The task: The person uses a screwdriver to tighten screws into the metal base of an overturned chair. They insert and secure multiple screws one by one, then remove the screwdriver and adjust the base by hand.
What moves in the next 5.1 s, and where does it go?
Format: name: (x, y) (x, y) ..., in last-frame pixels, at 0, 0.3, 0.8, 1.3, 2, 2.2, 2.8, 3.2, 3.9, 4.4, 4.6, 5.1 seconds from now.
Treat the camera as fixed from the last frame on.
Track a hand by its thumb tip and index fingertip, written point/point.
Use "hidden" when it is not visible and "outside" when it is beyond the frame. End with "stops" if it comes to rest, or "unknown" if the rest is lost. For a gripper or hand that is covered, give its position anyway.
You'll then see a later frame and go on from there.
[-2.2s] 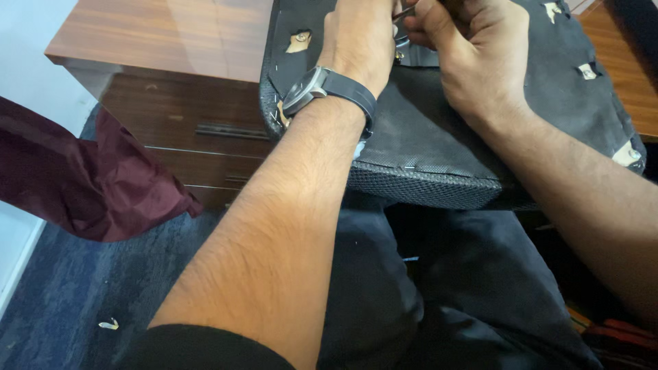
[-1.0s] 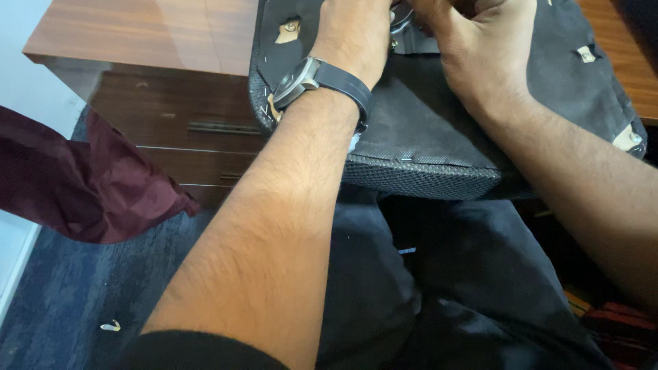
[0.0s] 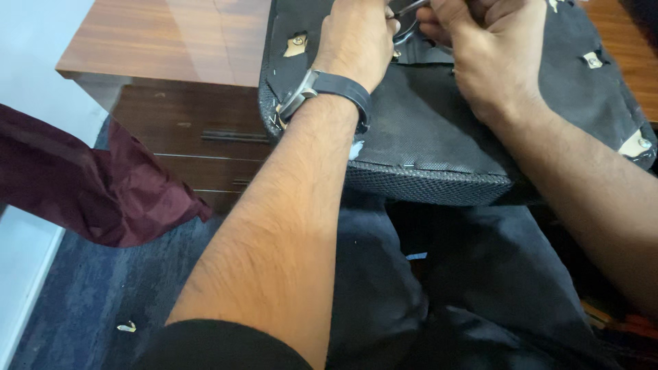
teal-handled screwdriver: (413, 6) (411, 7) (409, 6) (406, 10) (413, 9) (411, 8) outside outside outside (587, 3) (585, 2) (565, 8)
left hand: (394, 19)/(390, 4) (395, 20)/(394, 12) (400, 22)/(399, 10) (397, 17)/(401, 15) (395, 21)/(400, 21) (393, 26)/(401, 18) (398, 22)/(401, 12) (390, 33)/(404, 17) (395, 37)/(392, 30) (411, 24)/outside (415, 36)/outside (431, 39)/(430, 9)
right hand: outside outside outside (435, 6)/(424, 11) (434, 2)/(423, 18) outside/(425, 14) outside (422, 4)/outside (428, 6)/outside outside/(516, 6) outside/(514, 7) (496, 6)/(489, 18)

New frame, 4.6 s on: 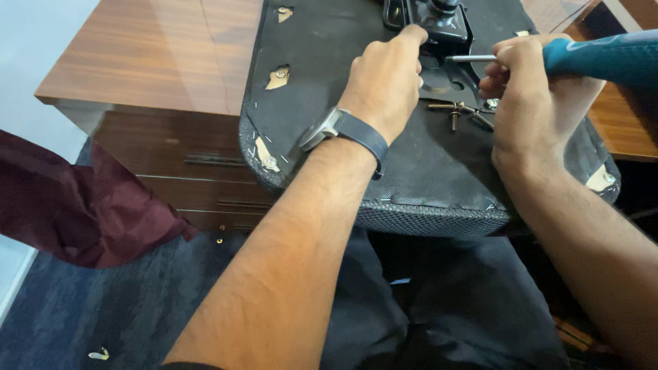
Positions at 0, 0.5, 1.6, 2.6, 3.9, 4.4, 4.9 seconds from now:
teal-handled screwdriver: (571, 58) (553, 62) (547, 63) (544, 60) (526, 70) (534, 42) (525, 57)
left hand: (412, 72)/(422, 35) (427, 75)/(427, 47) (417, 77)/(429, 71) (423, 81)/(428, 75) (416, 76)/(423, 64) (425, 74)/(424, 67) (424, 73)/(425, 65)
right hand: (515, 41)/(506, 55) (489, 54)/(483, 64) (486, 61)/(477, 69) (467, 79)/(462, 68) (456, 80)/(460, 56) (467, 64)/(461, 56) (456, 67)/(453, 64)

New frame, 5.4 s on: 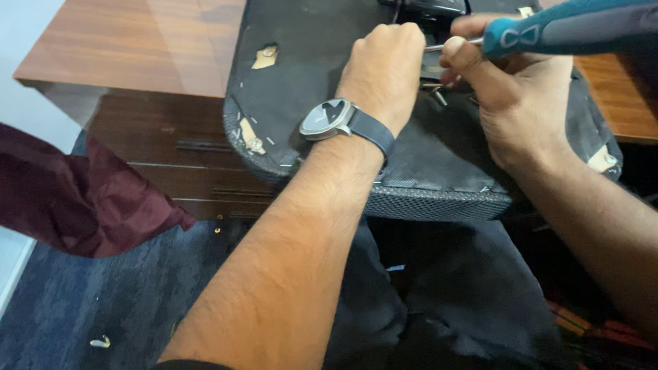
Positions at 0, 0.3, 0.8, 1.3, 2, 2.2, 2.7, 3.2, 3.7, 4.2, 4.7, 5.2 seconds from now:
teal-handled screwdriver: (529, 35) (528, 23) (528, 14) (532, 35) (530, 23) (531, 19) (526, 17) (526, 19) (522, 23) (515, 30) (512, 28) (525, 39)
left hand: (408, 48)/(409, 47) (408, 51)/(410, 48) (418, 51)/(413, 47) (411, 63)/(421, 41) (431, 48)/(423, 49) (425, 46)/(420, 44) (426, 48)/(421, 39) (416, 45)/(419, 36) (424, 51)/(420, 44) (413, 46)/(417, 38) (418, 58)/(421, 38) (429, 50)/(421, 29)
right hand: (454, 47)/(454, 34) (464, 55)/(458, 39) (468, 44)/(464, 29) (463, 46)/(463, 37) (466, 35)/(463, 38) (474, 39)/(470, 24) (471, 42)/(467, 33) (473, 44)/(468, 26) (476, 34)/(471, 32) (476, 44)/(466, 39) (473, 39)/(469, 43) (458, 43)/(459, 46)

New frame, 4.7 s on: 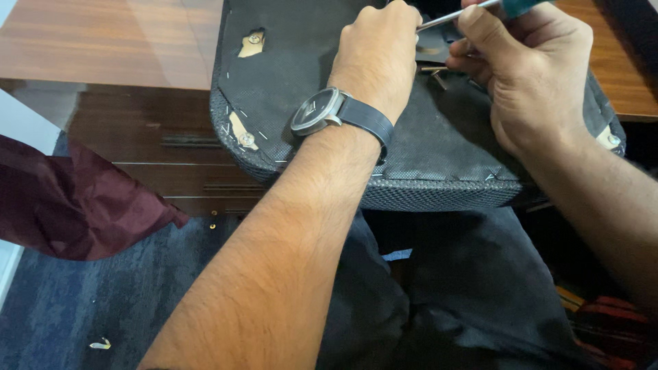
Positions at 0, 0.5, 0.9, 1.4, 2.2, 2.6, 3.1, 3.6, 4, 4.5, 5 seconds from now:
teal-handled screwdriver: (511, 5) (526, 16) (554, 11) (560, 18) (561, 19) (553, 18) (549, 16) (545, 14) (541, 20) (518, 11) (475, 16)
left hand: (412, 43)/(414, 21) (423, 34)/(414, 12) (405, 44)/outside (414, 37)/(401, 21) (412, 23)/(413, 15) (405, 46)/(410, 30) (407, 54)/(409, 34) (429, 41)/(419, 20) (411, 32)/(414, 20) stops
right hand: (470, 19)/(465, 23) (454, 24)/(455, 27) (487, 9)/(492, 17) (501, 22)/(498, 32) (492, 23)/(497, 31) (484, 20)/(493, 27) (477, 22)/(485, 29) (481, 18)/(483, 21) (477, 25)/(474, 25) (472, 26)/(464, 20) (477, 14)/(467, 25)

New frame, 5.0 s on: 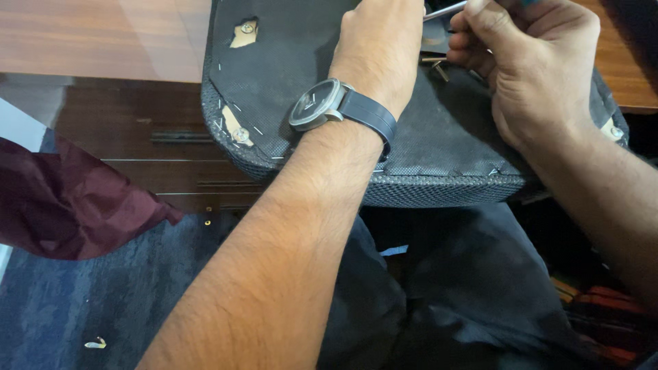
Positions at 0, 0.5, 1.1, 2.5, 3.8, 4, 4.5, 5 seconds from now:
teal-handled screwdriver: (475, 5) (438, 11) (510, 5) (548, 5) (528, 10) (526, 10) outside outside
left hand: (405, 22)/(408, 10) (402, 23)/(406, 10) (404, 21)/(404, 7) (402, 20)/(396, 10) (395, 22)/(399, 7) (399, 15)/(401, 8) (403, 13)/(401, 12) (408, 9)/(401, 7)
right hand: (477, 3)/(466, 15) (478, 8)/(470, 14) (468, 8)/(465, 25) (493, 11)/(497, 18) (471, 7)/(469, 10) (469, 19)/(464, 18) (452, 11)/(445, 16) outside/(446, 0)

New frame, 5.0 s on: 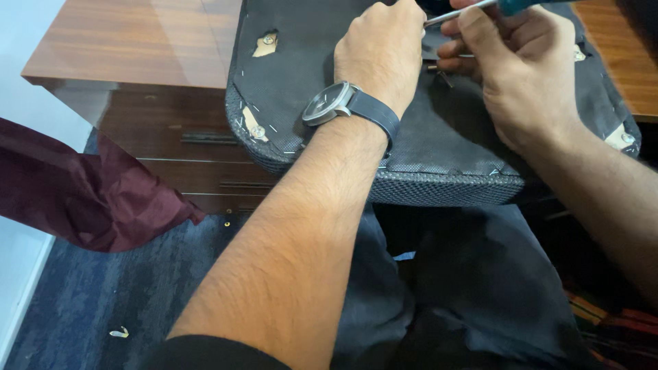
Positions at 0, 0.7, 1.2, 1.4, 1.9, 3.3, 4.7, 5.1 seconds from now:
teal-handled screwdriver: (512, 4) (474, 11) (498, 14) (499, 17) (454, 28) (435, 28) (447, 21) (428, 25)
left hand: (417, 24)/(411, 23) (404, 35)/(408, 30) (408, 27)/(410, 19) (413, 30)/(410, 25) (425, 39)/(413, 35) (416, 20)/(412, 28) (411, 41)/(411, 25) (417, 30)/(418, 24)
right hand: (470, 14)/(451, 16) (470, 15)/(458, 22) (466, 17)/(455, 32) (465, 22)/(454, 34) (476, 20)/(463, 36) (460, 22)/(451, 42) (474, 16)/(460, 24) (479, 18)/(466, 19)

